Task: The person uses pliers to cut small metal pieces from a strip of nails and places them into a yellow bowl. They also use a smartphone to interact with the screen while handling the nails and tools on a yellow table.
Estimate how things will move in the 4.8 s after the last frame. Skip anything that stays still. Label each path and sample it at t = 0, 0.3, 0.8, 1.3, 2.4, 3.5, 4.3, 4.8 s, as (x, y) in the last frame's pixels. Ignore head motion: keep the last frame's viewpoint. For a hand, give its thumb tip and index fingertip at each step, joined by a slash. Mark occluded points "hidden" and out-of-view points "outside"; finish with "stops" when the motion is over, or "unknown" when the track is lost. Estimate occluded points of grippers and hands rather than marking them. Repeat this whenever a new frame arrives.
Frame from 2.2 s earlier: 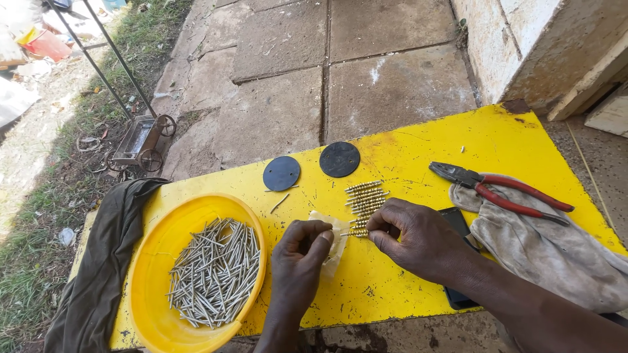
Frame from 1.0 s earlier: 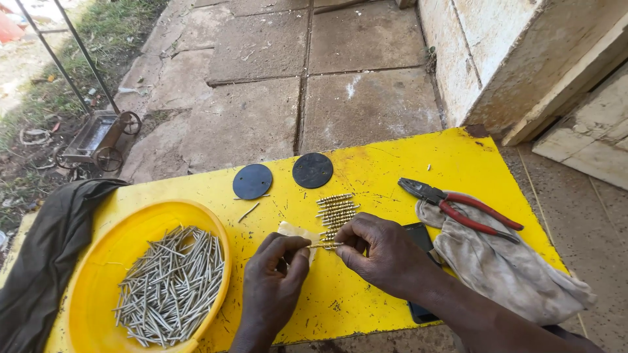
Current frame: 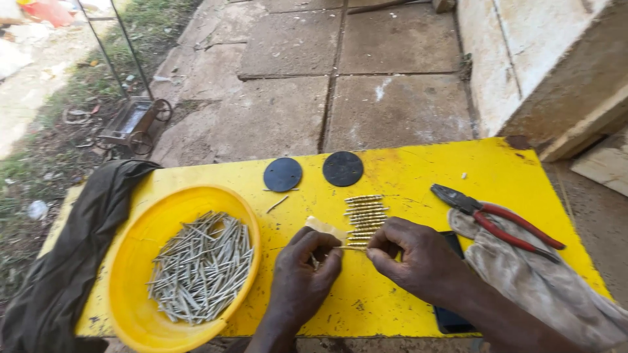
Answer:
metal pin with gold beads: (354, 248) (362, 248) (377, 253) (370, 257) (358, 255) (371, 251) stops
black smartphone: (450, 282) (450, 282) (450, 282) (450, 282) (450, 282) (450, 282) (447, 278) (430, 235)
left hand: (338, 250)/(340, 250) (343, 251)/(347, 240) (332, 246)/(334, 240) (317, 256)/(324, 250) (337, 257)/(337, 248) (328, 248)/(331, 242) stops
right hand: (371, 250)/(375, 255) (384, 248)/(386, 250) (398, 255)/(398, 257) (391, 261)/(391, 263) (378, 256)/(380, 256) (388, 252)/(389, 251) (439, 324)/(460, 225) (448, 283)/(450, 212)

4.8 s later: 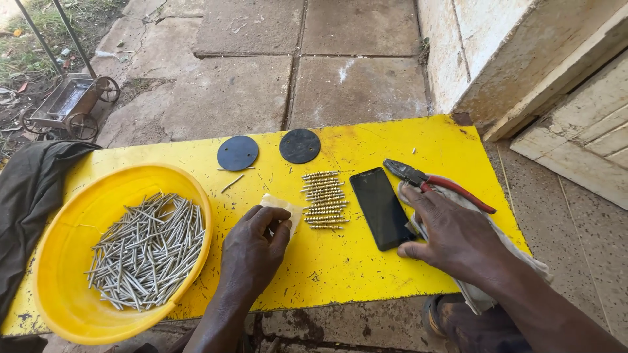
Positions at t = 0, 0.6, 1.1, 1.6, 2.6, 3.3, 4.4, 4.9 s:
right hand: (400, 253)/(402, 187) (417, 234)/(397, 234) (431, 178)/(416, 169) (404, 198)/(387, 184) (422, 189)/(405, 175) (420, 174)/(405, 165) (408, 222)/(388, 221) (411, 219)/(390, 218)

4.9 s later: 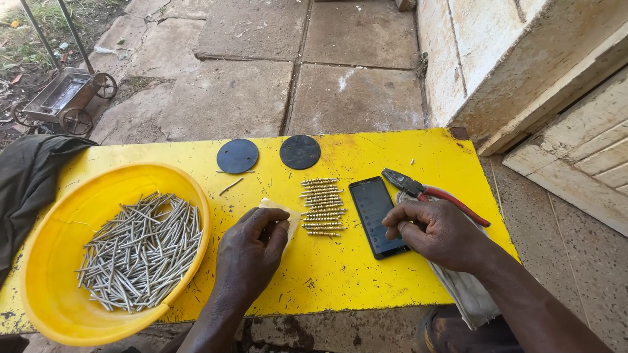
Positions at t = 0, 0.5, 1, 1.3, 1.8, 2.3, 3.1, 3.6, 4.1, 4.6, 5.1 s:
right hand: (407, 229)/(386, 227) (410, 221)/(399, 228) (407, 225)/(392, 233) (410, 226)/(393, 232) (407, 223)/(393, 228) (401, 216)/(385, 183) (404, 218)/(381, 196) (394, 228)/(370, 215) (416, 211)/(399, 209) (430, 222)/(418, 235) (408, 234)/(390, 241)

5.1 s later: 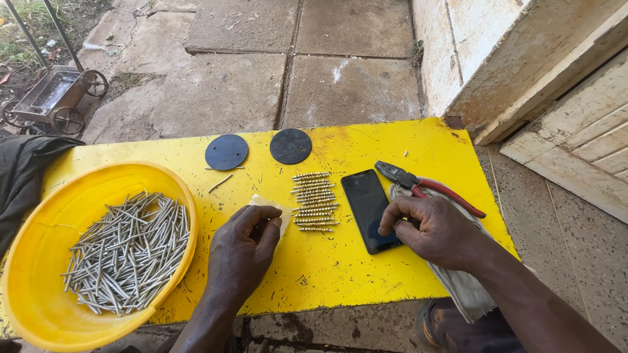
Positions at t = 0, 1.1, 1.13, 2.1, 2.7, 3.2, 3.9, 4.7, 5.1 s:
small clear plastic bag of beads: (270, 216) (270, 216) (270, 216) (270, 216) (270, 216) (270, 216) (261, 226) (263, 238) (273, 233)
left hand: (277, 220)/(279, 216) (269, 224)/(269, 220) (268, 223)/(269, 219) (293, 225)/(295, 218) (264, 223)/(265, 214) (273, 222)/(275, 212) (270, 239)/(259, 234) (256, 246)/(252, 255) (276, 239)/(262, 237)
right hand: (402, 227)/(384, 235) (391, 182)/(378, 179) (391, 181)/(378, 178) (406, 187)/(393, 180) (382, 180)/(373, 171) (415, 215)/(406, 215) (304, 254)/(296, 247) (283, 268)/(277, 256) (286, 270)/(276, 259)

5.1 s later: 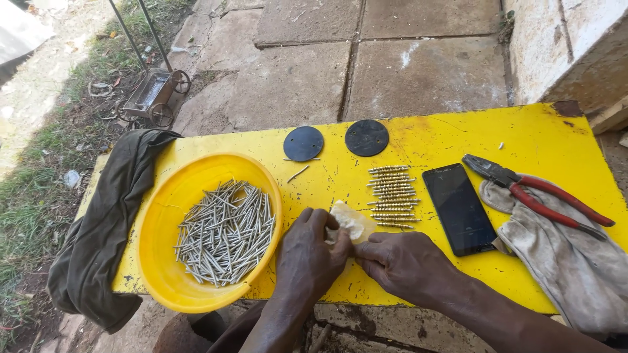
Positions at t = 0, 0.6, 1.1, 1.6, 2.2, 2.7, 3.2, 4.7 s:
thin silver metal pin: hidden hidden hidden (224, 201) (359, 225) (374, 214) (367, 237) (365, 234)
left hand: (348, 231)/(334, 229) (226, 212)/(231, 200) (242, 229)/(255, 221) (225, 207)/(225, 204) (365, 230)/(363, 232) (353, 245)/(359, 216) (346, 231)/(354, 231) (352, 233)/(353, 229)
right hand: (358, 264)/(347, 251) (363, 256)/(354, 245) (361, 258)/(353, 246) (366, 252)/(357, 237) (375, 239)/(364, 220) (398, 225)/(389, 215) (382, 249)/(380, 245) (377, 244)/(379, 240)

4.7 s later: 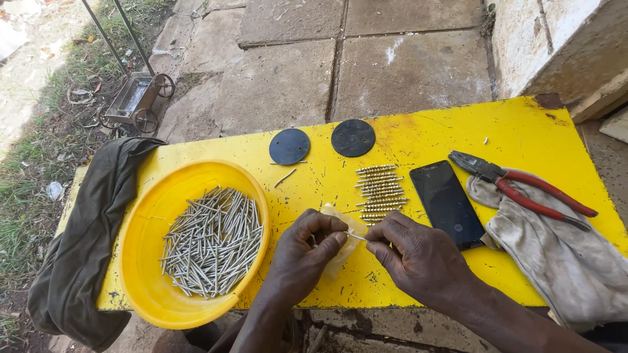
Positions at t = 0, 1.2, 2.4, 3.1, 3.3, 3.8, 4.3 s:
thin silver metal pin: (357, 236) (359, 252) (357, 240) (354, 242) (355, 243) (353, 244) (357, 250)
left hand: (343, 235)/(345, 231) (325, 239)/(341, 239) (336, 233)/(341, 231) (337, 234)/(350, 226) (340, 238)/(352, 232) (337, 239)/(351, 231) (327, 248)/(342, 243)
right hand: (369, 245)/(371, 241) (371, 258)/(370, 255) (374, 250)/(374, 250) (371, 249)/(369, 247) (371, 250)/(369, 248) (370, 251)/(369, 249) (371, 259)/(370, 256)

